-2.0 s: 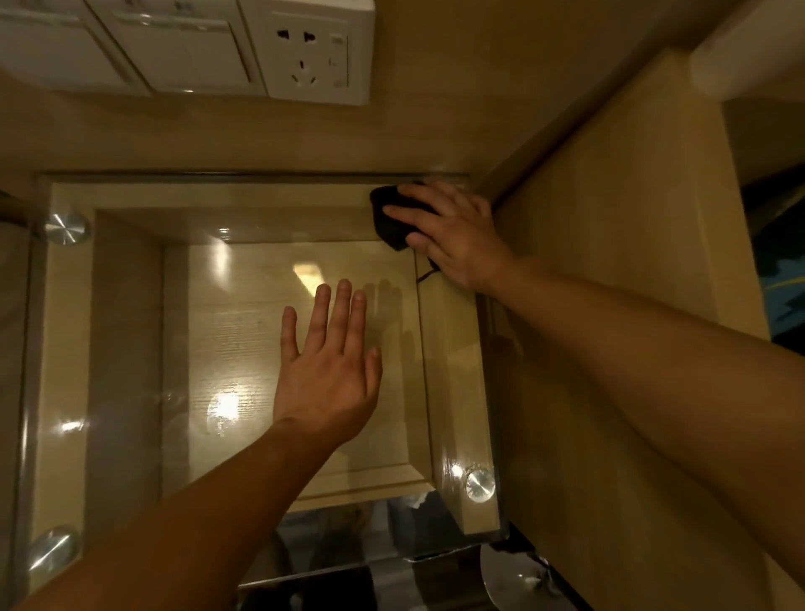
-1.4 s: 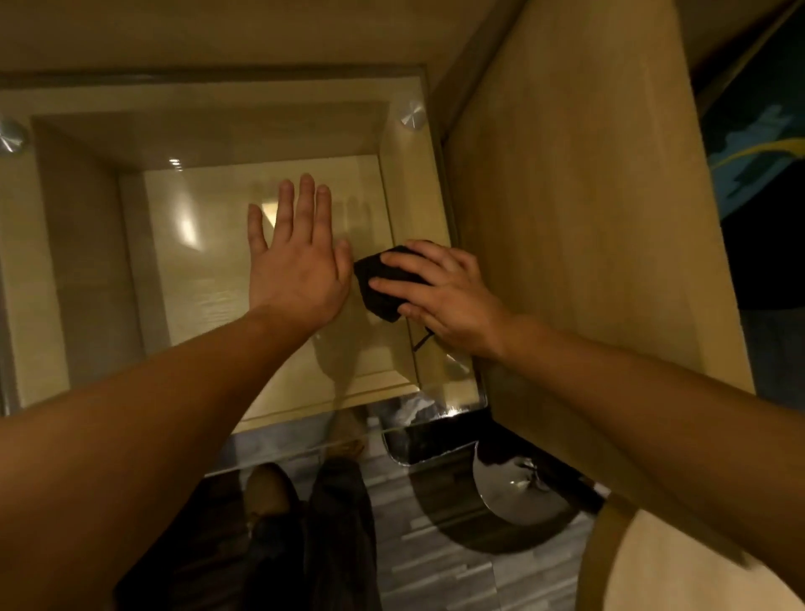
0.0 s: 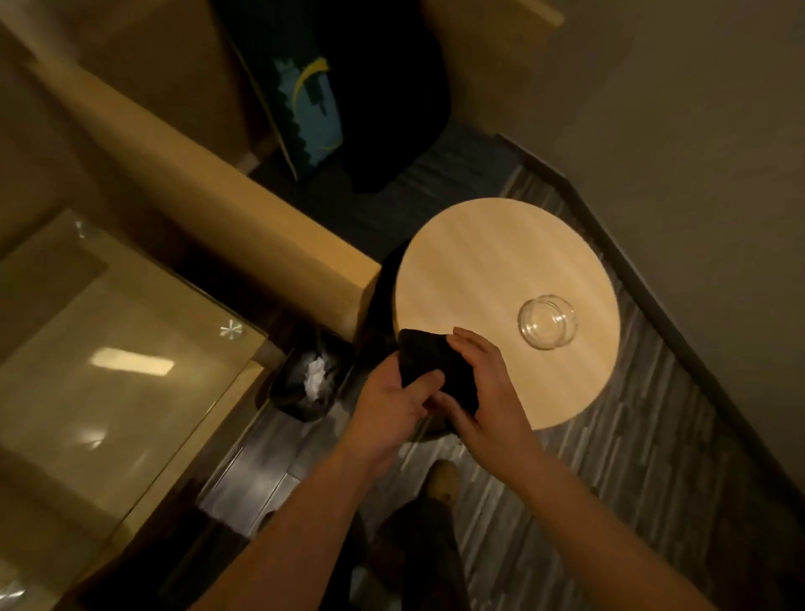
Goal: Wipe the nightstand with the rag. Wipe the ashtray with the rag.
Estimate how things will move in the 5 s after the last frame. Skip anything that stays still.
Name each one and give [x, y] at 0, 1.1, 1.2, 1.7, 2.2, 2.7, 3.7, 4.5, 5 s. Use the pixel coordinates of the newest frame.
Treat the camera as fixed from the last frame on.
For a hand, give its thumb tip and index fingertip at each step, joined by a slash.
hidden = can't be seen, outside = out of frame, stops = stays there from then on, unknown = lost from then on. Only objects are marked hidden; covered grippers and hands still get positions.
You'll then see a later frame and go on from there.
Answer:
dark cloth rag: [435, 365] [528, 378] [532, 378] [533, 380] [533, 380] [530, 378] [582, 317] [590, 321] [583, 331]
clear glass ashtray: [547, 321] [547, 321] [547, 321] [550, 321] [528, 332] [510, 336] [559, 331] [568, 335] [563, 350]
left hand: [434, 370]/[438, 349] [503, 374]/[475, 365] [507, 366]/[474, 349] [528, 323]/[527, 320] [520, 341]/[509, 334] [504, 348]/[492, 335] [544, 325]/[553, 310] [545, 298]/[564, 310] [552, 302]/[561, 327]
right hand: [433, 390]/[449, 337] [553, 367]/[559, 365] [565, 360]/[569, 360] [572, 336]/[571, 339] [571, 340]/[560, 352] [542, 361]/[550, 377] [582, 299]/[564, 288] [595, 304]/[582, 292] [581, 321]/[572, 308]

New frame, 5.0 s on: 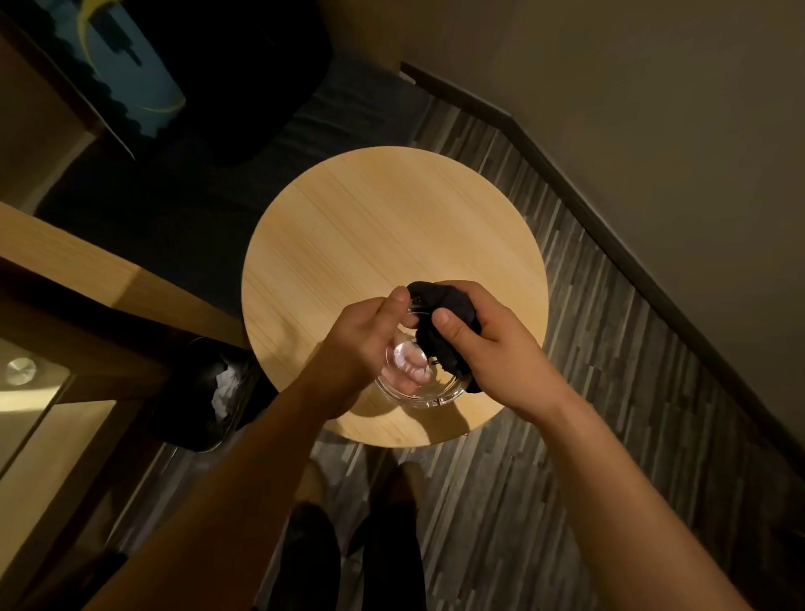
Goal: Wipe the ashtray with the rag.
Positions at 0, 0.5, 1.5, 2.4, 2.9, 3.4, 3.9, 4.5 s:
dark cloth rag: [443, 325] [456, 326] [480, 336] [454, 346] [413, 324] [402, 348] [393, 328] [401, 341]
clear glass ashtray: [423, 354] [427, 362] [440, 376] [413, 352] [415, 330] [408, 338] [404, 332] [406, 320]
left hand: [400, 288]/[420, 321] [375, 322]/[413, 344] [402, 328]/[429, 346] [366, 308]/[397, 331] [360, 298]/[391, 297] [358, 306]/[389, 314] [352, 300]/[382, 305] [353, 283]/[385, 294]
right hand: [439, 311]/[432, 292] [451, 315]/[455, 293] [489, 328]/[489, 318] [458, 336]/[465, 333] [407, 353]/[404, 297] [404, 374]/[396, 341] [405, 341]/[402, 314] [390, 380]/[380, 332]

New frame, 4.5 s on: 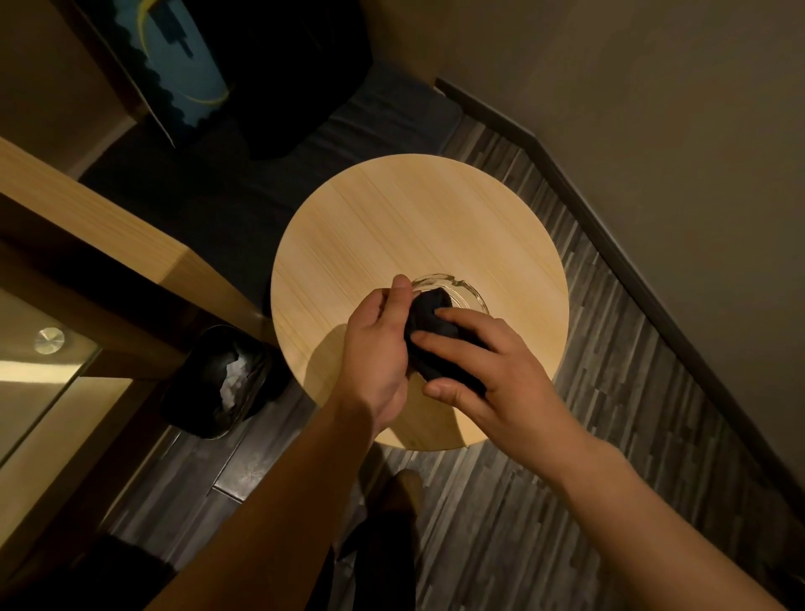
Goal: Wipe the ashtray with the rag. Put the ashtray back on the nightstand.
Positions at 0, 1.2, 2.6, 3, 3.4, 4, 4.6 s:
dark cloth rag: [439, 340] [442, 318] [408, 367] hidden hidden hidden hidden
clear glass ashtray: [441, 321] [443, 315] [347, 333] [239, 318] outside hidden hidden
left hand: [395, 281]/[422, 295] [400, 275]/[423, 288] [289, 300]/[323, 305] [142, 301]/[206, 287] outside unknown
right hand: [427, 378]/[418, 330] [430, 331]/[431, 307] [421, 320]/[409, 312] [292, 302]/[280, 294] outside unknown

